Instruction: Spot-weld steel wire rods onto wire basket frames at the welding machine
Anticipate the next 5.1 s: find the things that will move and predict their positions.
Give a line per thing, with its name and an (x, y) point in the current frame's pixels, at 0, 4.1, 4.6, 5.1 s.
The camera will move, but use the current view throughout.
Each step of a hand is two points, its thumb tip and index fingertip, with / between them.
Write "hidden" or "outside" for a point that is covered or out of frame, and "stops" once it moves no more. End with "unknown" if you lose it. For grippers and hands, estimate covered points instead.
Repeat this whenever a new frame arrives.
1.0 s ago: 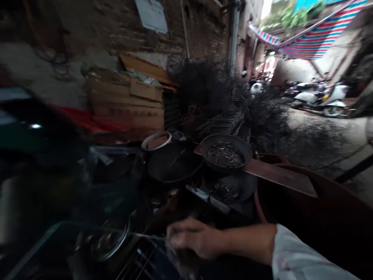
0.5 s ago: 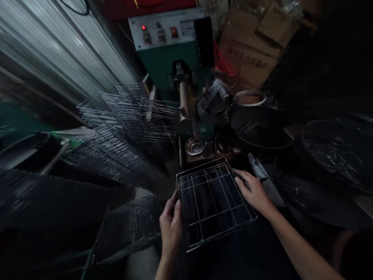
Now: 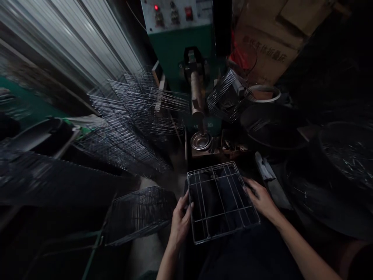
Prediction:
square wire basket frame: (221, 201) (231, 189) (222, 185) (199, 166)
left hand: (194, 201)/(192, 190) (230, 192)/(233, 155) (225, 193)/(227, 161) (201, 173)/(201, 152)
right hand: (244, 186)/(238, 178) (335, 167)/(333, 169) unknown

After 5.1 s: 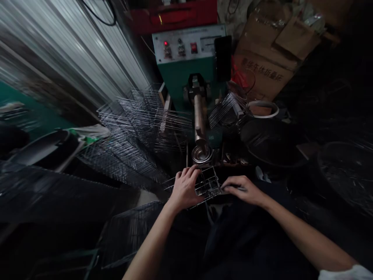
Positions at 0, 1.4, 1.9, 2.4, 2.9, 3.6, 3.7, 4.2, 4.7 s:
square wire basket frame: (201, 189) (195, 177) (197, 178) (196, 177) (195, 176) (195, 175) (195, 175) (196, 166) (193, 161)
bunch of short steel rods: (239, 188) (218, 180) (218, 177) (217, 178) (216, 170) (215, 169) (215, 167) (216, 159) (230, 169)
left hand: (203, 195)/(203, 174) (194, 181)/(195, 160) (196, 179)/(196, 159) (193, 178)/(196, 158) (194, 171)/(196, 154) (194, 170)/(194, 151) (195, 168)/(194, 151) (193, 162)/(192, 145) (183, 174)/(169, 147)
right hand: (225, 190)/(221, 189) (209, 176)/(204, 169) (210, 174)/(204, 168) (209, 174)/(203, 168) (208, 166)/(203, 162) (207, 164)/(207, 164) (207, 162)/(208, 163) (209, 157)/(209, 158) (224, 167)/(225, 167)

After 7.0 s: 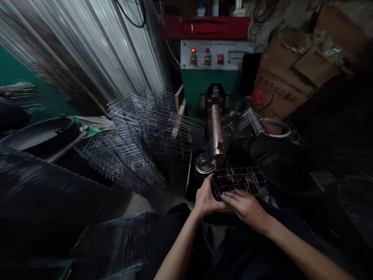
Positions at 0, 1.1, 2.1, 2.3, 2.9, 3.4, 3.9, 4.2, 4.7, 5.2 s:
square wire basket frame: (236, 185) (235, 179) (227, 168) (226, 167) (220, 174) (216, 183) (229, 193) (233, 192) (235, 193) (234, 188)
bunch of short steel rods: (234, 204) (234, 201) (228, 178) (229, 176) (252, 185) (257, 206) (237, 213) (263, 217) (244, 209) (243, 216)
left hand: (224, 202)/(215, 173) (221, 195)/(212, 167) (218, 178)/(208, 158) (216, 176)/(209, 156) (205, 192)/(190, 170) (198, 198)/(190, 178) (222, 209)/(210, 188) (225, 208)/(214, 188) (227, 209)/(218, 188) (225, 206)/(215, 186)
right hand: (230, 202)/(220, 196) (227, 193)/(217, 189) (222, 173)/(220, 172) (222, 171)/(220, 172) (241, 180)/(237, 179) (248, 197)/(250, 199) (225, 208)/(224, 211) (245, 207)/(239, 206) (232, 207)/(228, 205) (230, 206)/(227, 205)

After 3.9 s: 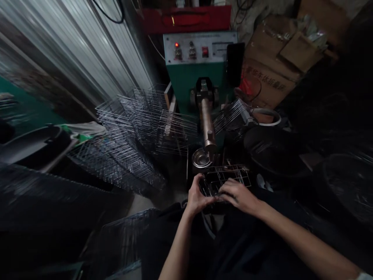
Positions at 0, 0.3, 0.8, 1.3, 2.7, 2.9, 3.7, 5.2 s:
square wire basket frame: (224, 181) (228, 180) (230, 180) (229, 176) (230, 168) (227, 169) (229, 170) (226, 164)
bunch of short steel rods: (232, 198) (255, 197) (238, 193) (238, 199) (229, 187) (230, 188) (230, 189) (226, 174)
left hand: (219, 196)/(207, 178) (222, 195)/(211, 178) (224, 196)/(214, 178) (222, 193)/(212, 176) (222, 185)/(211, 170) (219, 180)/(213, 171) (223, 185)/(212, 171) (217, 173)/(206, 160)
right hand: (221, 194)/(220, 197) (238, 190)/(233, 190) (228, 193)/(224, 192) (226, 192)/(223, 191) (225, 183)/(213, 180) (224, 182)/(213, 179) (225, 184)/(213, 181) (218, 169)/(218, 168)

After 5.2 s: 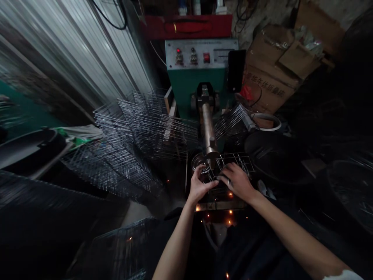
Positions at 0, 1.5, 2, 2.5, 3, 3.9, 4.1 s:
square wire basket frame: (227, 170) (211, 179) (207, 188) (231, 185) (232, 179) (229, 170) (228, 168)
bunch of short steel rods: (227, 181) (234, 195) (225, 218) (232, 205) (234, 202) (227, 185) (226, 181)
left hand: (218, 180)/(207, 167) (199, 197)/(189, 180) (192, 206)/(183, 181) (218, 201)/(208, 171) (219, 197)/(209, 168) (217, 184)/(206, 162) (216, 179)/(205, 159)
right hand: (219, 176)/(219, 176) (233, 198)/(227, 188) (219, 223)/(213, 223) (221, 200)/(215, 195) (226, 195)/(216, 190) (220, 180)/(215, 174) (218, 175)/(214, 170)

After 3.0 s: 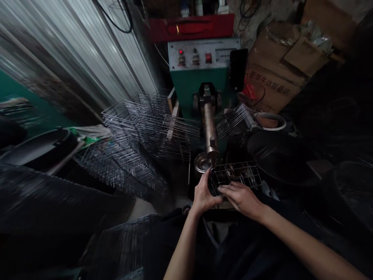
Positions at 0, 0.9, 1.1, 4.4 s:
square wire basket frame: (233, 179) (230, 170) (229, 168) hidden
bunch of short steel rods: (234, 201) (228, 185) (226, 181) hidden
left hand: (220, 196)/(211, 168) (218, 184)/(207, 161) (217, 179)/(206, 159) unknown
right hand: (227, 195)/(217, 190) (221, 180)/(216, 173) (219, 175)/(215, 170) (311, 231)/(311, 231)

